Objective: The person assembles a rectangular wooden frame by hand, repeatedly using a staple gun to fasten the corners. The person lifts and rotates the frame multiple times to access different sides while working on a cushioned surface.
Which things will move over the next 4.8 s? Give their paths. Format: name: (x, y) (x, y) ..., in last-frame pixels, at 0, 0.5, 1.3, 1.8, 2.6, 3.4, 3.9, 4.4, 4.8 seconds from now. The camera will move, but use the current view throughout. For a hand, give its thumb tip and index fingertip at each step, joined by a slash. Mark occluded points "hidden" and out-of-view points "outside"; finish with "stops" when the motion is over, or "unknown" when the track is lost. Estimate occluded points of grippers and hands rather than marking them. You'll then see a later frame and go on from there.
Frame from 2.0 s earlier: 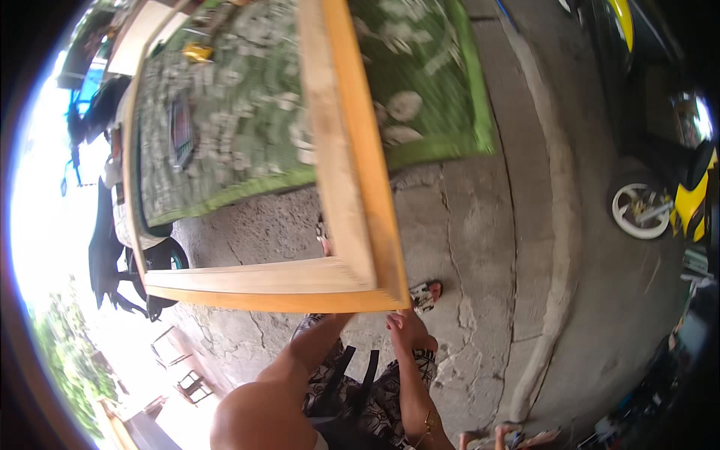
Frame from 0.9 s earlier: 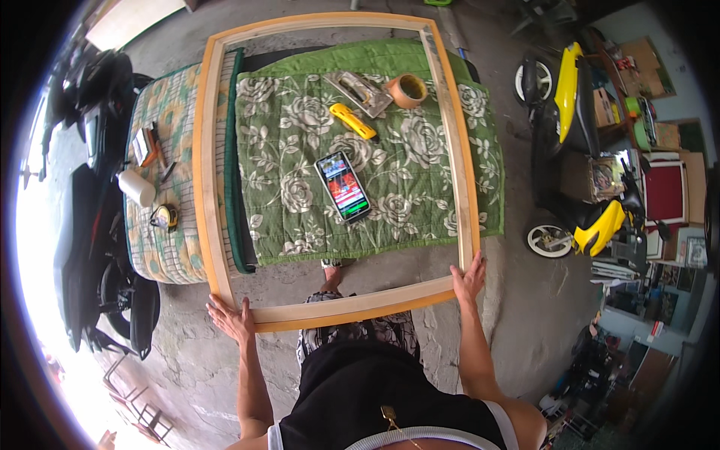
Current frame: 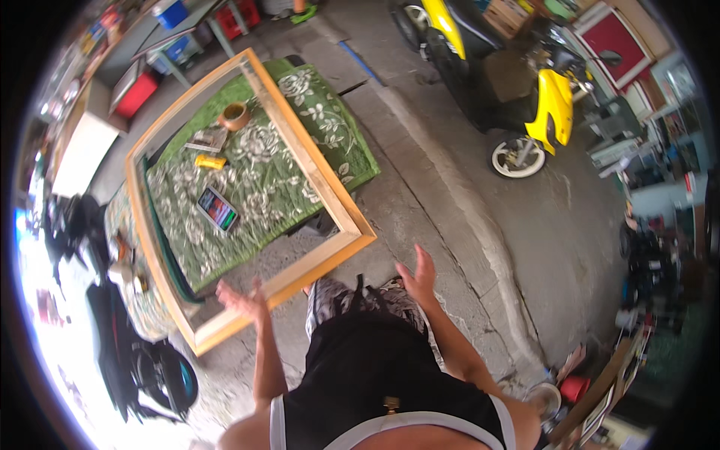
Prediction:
rectangular wooden frame: (234, 191) (234, 191) (234, 191) (234, 191) (234, 191) (234, 191) (236, 178) (228, 159) (226, 153)
metal staple gun: (208, 139) (208, 139) (197, 142) (395, 91) (269, 43) (247, 48) (245, 44) (250, 51) (247, 53)
left hand: (256, 277)/(221, 282) (240, 177)/(214, 175) (209, 140)/(206, 151) (400, 83)/(391, 94) (268, 26)/(263, 42) (265, 58)/(268, 57) (256, 71)/(262, 79) (252, 70)/(255, 72) (250, 68)/(252, 72)
right hand: (398, 267)/(418, 244) (464, 314)/(463, 320) (455, 181)/(456, 180) (401, 83)/(383, 82) (274, 25)/(259, 34) (252, 33)/(244, 43) (252, 30)/(244, 38) (255, 37)/(246, 46) (253, 40)/(243, 49)

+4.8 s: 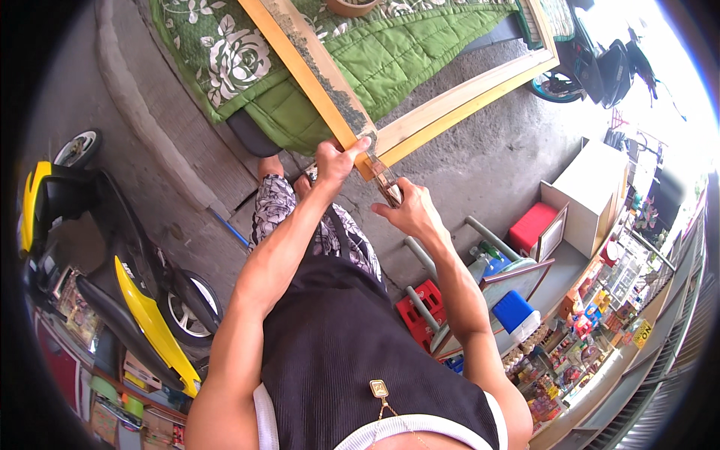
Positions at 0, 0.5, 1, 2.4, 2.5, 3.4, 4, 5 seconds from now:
rectangular wooden frame: (394, 22) (402, 24) (402, 28) (373, 2) (372, 2) outside stops
metal staple gun: (384, 180) (386, 179) (387, 176) (404, 221) (404, 221) (377, 20) outside outside
left hand: (368, 140)/(364, 139) (368, 141)/(365, 141) (369, 140)/(366, 139) (364, 150)/(360, 147) (364, 149)/(359, 147) (257, 123)/(257, 127) (144, 166)/(144, 171) (213, 136)/(211, 137)
right hand: (375, 208)/(395, 193) (372, 208)/(400, 195) (378, 197)/(396, 193) (393, 242)/(404, 236) (392, 242)/(404, 235) (358, 23)/(390, 31) outside (363, 236)/(363, 238)

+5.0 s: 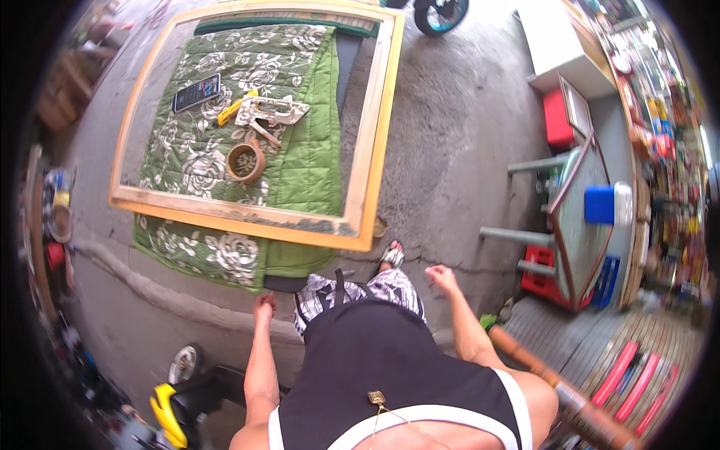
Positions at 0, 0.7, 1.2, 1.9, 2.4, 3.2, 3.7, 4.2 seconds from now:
rectangular wooden frame: (259, 112) (259, 112) (259, 112) (259, 112) (256, 108) (263, 102) (256, 105) (243, 107)
small hammer: hidden hidden outside outside (366, 221) (373, 221) (363, 184) (295, 44)
left hand: (272, 296)/(273, 297) (315, 306)/(316, 307) (440, 254)/(440, 257) (411, 252)/(410, 251) (336, 226)/(339, 229) (334, 222)/(336, 221) (340, 224)/(334, 223) (358, 245)/(351, 249)
right hand: (426, 271)/(430, 271) (411, 62)/(411, 63) outside (315, 4)/(317, 7) (404, 213)/(379, 207) (413, 222)/(392, 213) (399, 190)/(380, 177) (317, 57)/(306, 43)

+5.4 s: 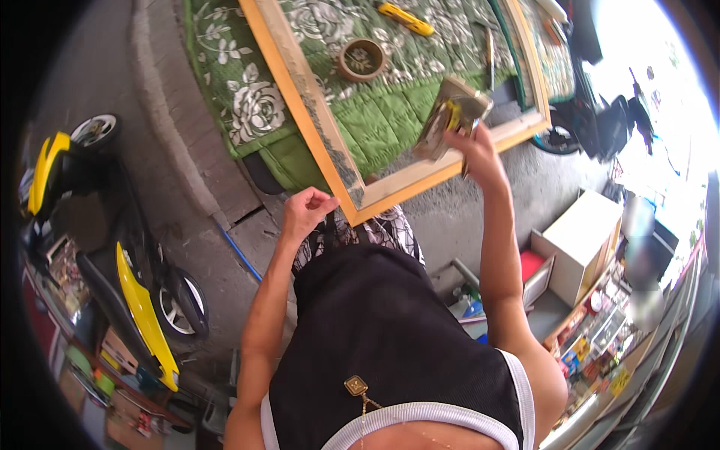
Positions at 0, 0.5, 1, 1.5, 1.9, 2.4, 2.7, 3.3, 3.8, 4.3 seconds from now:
rectangular wooden frame: (399, 51) (399, 51) (399, 51) (399, 51) (399, 51) (399, 51) (399, 51) (408, 35) (406, 36) (403, 31)
metal staple gun: (452, 119) (367, 229) (372, 232) (335, 161) (331, 162) (316, 169) (304, 120) (296, 91) (301, 99) (292, 89)
left hand: (338, 205)/(329, 200) (384, 239)/(370, 225) (386, 241)/(371, 226) (346, 176)/(307, 151) (340, 176)/(311, 152) (333, 183)/(327, 163) (291, 135)/(290, 117) (270, 15)/outside (274, 16)/outside (274, 17)/(254, 1)
right hand: (446, 137)/(446, 111) (370, 253)/(376, 223) (368, 255)/(375, 240) (332, 185)/(349, 181) (333, 184)/(343, 180) (322, 199)/(334, 193) (301, 148)/(317, 138) (288, 113)/(311, 113) (294, 117)/(312, 114) (292, 109)/(308, 101)

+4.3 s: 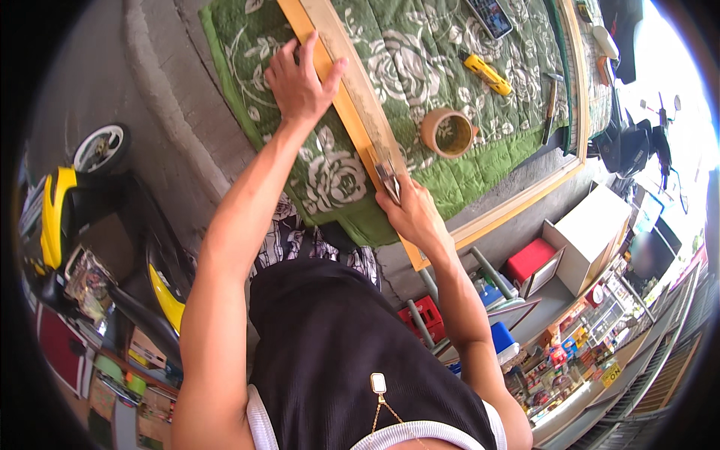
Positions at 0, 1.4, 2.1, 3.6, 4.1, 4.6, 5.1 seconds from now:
rectangular wooden frame: (472, 73) (458, 51) (459, 23) (473, 31) (470, 38) (470, 33) (467, 33)
metal staple gun: (386, 177) (346, 95) (308, 27) outside outside stops
left hand: (346, 62)/(315, 35) outside outside outside outside outside outside
right hand: (383, 193)/(394, 177) (342, 112)/(362, 109) (297, 38)/(320, 34) outside outside stops

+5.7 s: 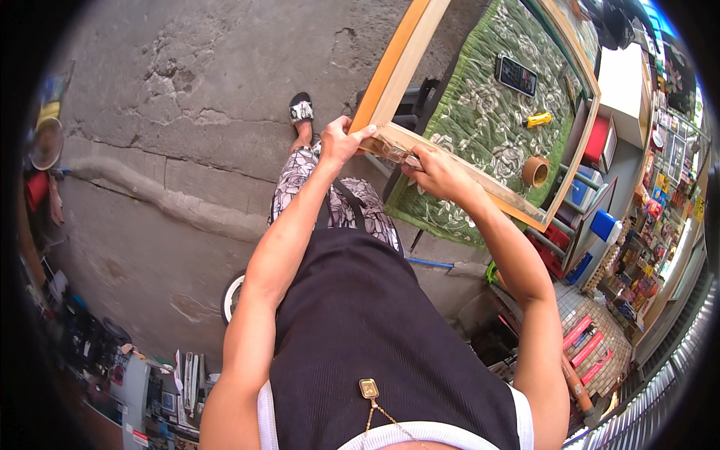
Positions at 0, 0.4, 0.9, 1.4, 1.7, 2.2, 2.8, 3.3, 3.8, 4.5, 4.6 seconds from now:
rectangular wooden frame: (501, 81) (499, 85) (500, 85) (517, 92) stops
metal staple gun: (391, 151) (418, 158) (435, 172) (482, 227) (482, 253) (468, 276) (233, 171) (112, 79) (116, 19) outside outside
left hand: (374, 127)/(360, 128) (366, 127)/(354, 124) (366, 129)/(349, 118) (412, 216)/(419, 209) (400, 237)/(411, 221) (317, 227)/(330, 205) (130, 65)/(144, 53) (64, 104)/(77, 97) unknown
right hand: (409, 170)/(416, 158) (429, 177)/(434, 162) (432, 195)/(436, 178) (471, 249)/(487, 201) (476, 276)/(485, 226) (474, 327)/(501, 297) (199, 296)/(201, 197) unknown

